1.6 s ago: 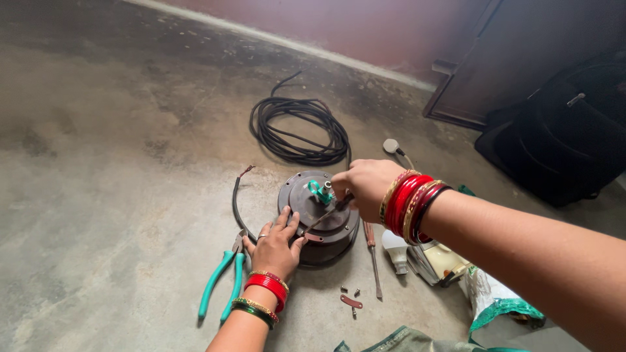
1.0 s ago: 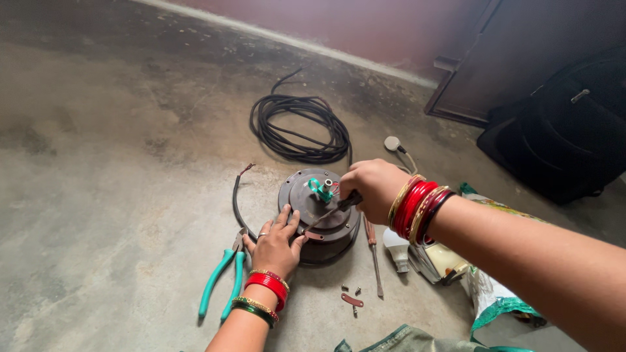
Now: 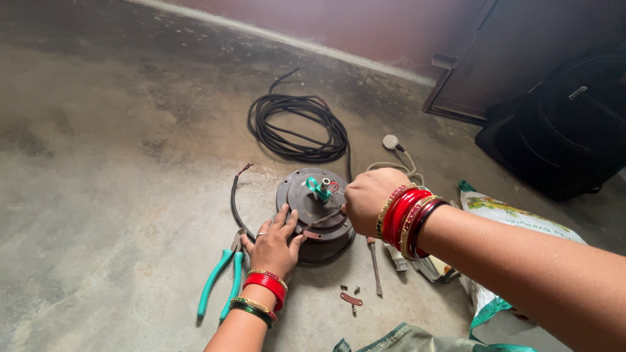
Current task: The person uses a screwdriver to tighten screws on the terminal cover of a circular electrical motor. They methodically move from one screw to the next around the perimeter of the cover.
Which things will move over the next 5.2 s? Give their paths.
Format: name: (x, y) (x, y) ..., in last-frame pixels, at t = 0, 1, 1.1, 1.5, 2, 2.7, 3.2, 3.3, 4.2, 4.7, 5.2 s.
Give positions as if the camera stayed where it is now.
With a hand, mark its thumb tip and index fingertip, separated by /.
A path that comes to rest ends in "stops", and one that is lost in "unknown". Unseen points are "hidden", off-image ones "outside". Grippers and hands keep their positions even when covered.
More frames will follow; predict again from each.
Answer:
black-handled screwdriver: (339, 211) (337, 210) (336, 213) (338, 211) (326, 210) (331, 212) (336, 210) (333, 207) (318, 206) (340, 201) (347, 209)
right hand: (347, 211)/(369, 220) (352, 217)/(347, 203) (347, 218)/(372, 220) (345, 207)/(364, 206) (334, 210)/(336, 198) (338, 212)/(352, 211) (360, 210)/(346, 195) (347, 210)/(339, 193) (313, 201)/(335, 185) (340, 165)/(382, 185) (347, 197)/(379, 208)

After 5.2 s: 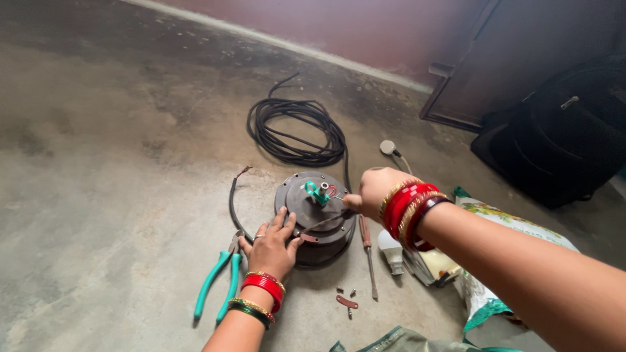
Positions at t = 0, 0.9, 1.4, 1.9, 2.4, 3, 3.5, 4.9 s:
black-handled screwdriver: (343, 212) (353, 201) (349, 225) (364, 220) (359, 208) (357, 210) (354, 212) (348, 211)
small metal screw: (339, 290) (339, 290) (339, 290) (339, 290) (328, 258) hidden hidden hidden
left hand: (299, 241)/(294, 215) (302, 245)/(303, 241) (300, 248)/(297, 245) (307, 245)/(303, 242) (320, 262)/(326, 254) (314, 232)/(318, 226) (303, 212)/(307, 205) (307, 218)/(316, 211)
right hand: (343, 201)/(375, 212) (379, 207)/(372, 237) (365, 234)/(371, 245) (367, 238)/(361, 238) (354, 230)/(352, 220) (355, 231)/(353, 222) stops

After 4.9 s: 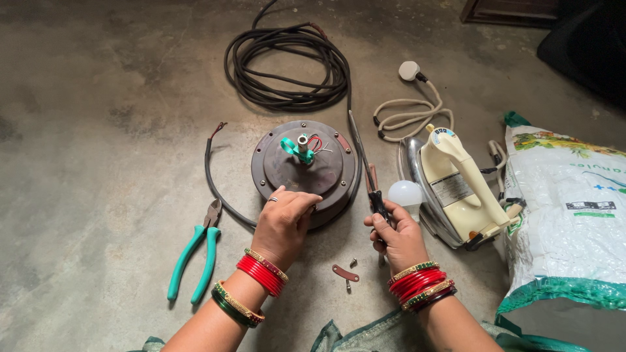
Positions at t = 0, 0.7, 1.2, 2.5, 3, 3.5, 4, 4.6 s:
black-handled screwdriver: (373, 188) (372, 188) (372, 187) (381, 193) (346, 185) (335, 181) stops
small metal screw: hidden (310, 207) (311, 206) (286, 218) stops
left hand: (307, 208)/(317, 198) (311, 210)/(311, 192) (313, 212)/(307, 208) (314, 218)/(312, 210) (317, 218)/(315, 214) stops
right hand: (375, 215)/(375, 203) (376, 215)/(375, 204) (376, 217)/(375, 203) (376, 185)/(395, 176) (357, 172)/(375, 152) (340, 169)/(358, 151) (334, 167)/(351, 146) (337, 165)/(353, 145)

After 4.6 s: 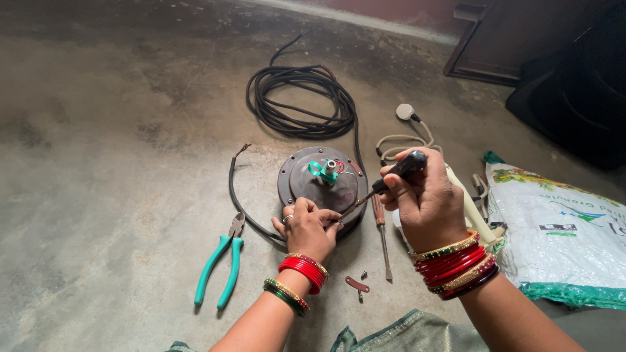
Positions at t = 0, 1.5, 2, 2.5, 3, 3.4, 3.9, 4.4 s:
black-handled screwdriver: (382, 186) (371, 175) (362, 179) (367, 176) (366, 176) (357, 178) (362, 181) (369, 193)
left hand: (340, 226)/(340, 220) (343, 226)/(341, 221) (342, 226)/(343, 219) (332, 226)/(342, 218) (343, 222)/(340, 219) (340, 227)/(341, 226) (340, 228)/(341, 225) (331, 237)/(337, 220)
right hand: (389, 174)/(400, 159) (367, 160)/(384, 142) (376, 167)/(366, 129) (368, 159)/(369, 131) (363, 160)/(367, 144) (357, 169)/(356, 148) (358, 173)/(360, 148) (371, 191)/(371, 178)

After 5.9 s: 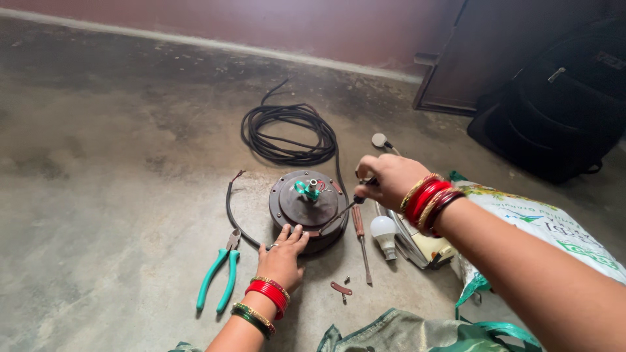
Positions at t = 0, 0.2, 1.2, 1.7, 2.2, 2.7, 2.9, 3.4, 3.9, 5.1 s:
black-handled screwdriver: (354, 201) (356, 205) (348, 205) (347, 209) (342, 209) (347, 201) (356, 200) (348, 199) (347, 204) (348, 213)
left hand: (301, 269)/(308, 234) (301, 269)/(308, 234) (300, 269)/(308, 235) (301, 265)/(308, 233) (290, 237)/(284, 212) stops
right hand: (361, 192)/(368, 178) (374, 205)/(364, 187) (345, 204)/(345, 188) (361, 220)/(352, 204) (338, 198)/(354, 193) (356, 202)/(372, 184) (365, 196)/(377, 181) (351, 189)/(357, 173) (353, 206)/(377, 187) (359, 218)/(357, 209)

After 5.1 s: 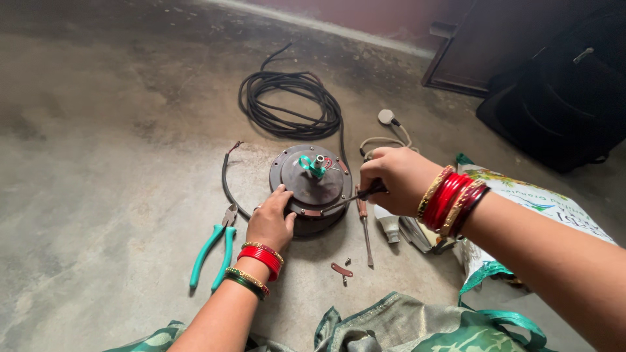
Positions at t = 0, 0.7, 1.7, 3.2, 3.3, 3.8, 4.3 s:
right hand: (369, 201)/(368, 192) (385, 200)/(379, 180) (367, 194)/(376, 175) (370, 185)/(365, 162) (377, 194)/(378, 174) (374, 178)/(391, 178) (364, 185)/(386, 192)

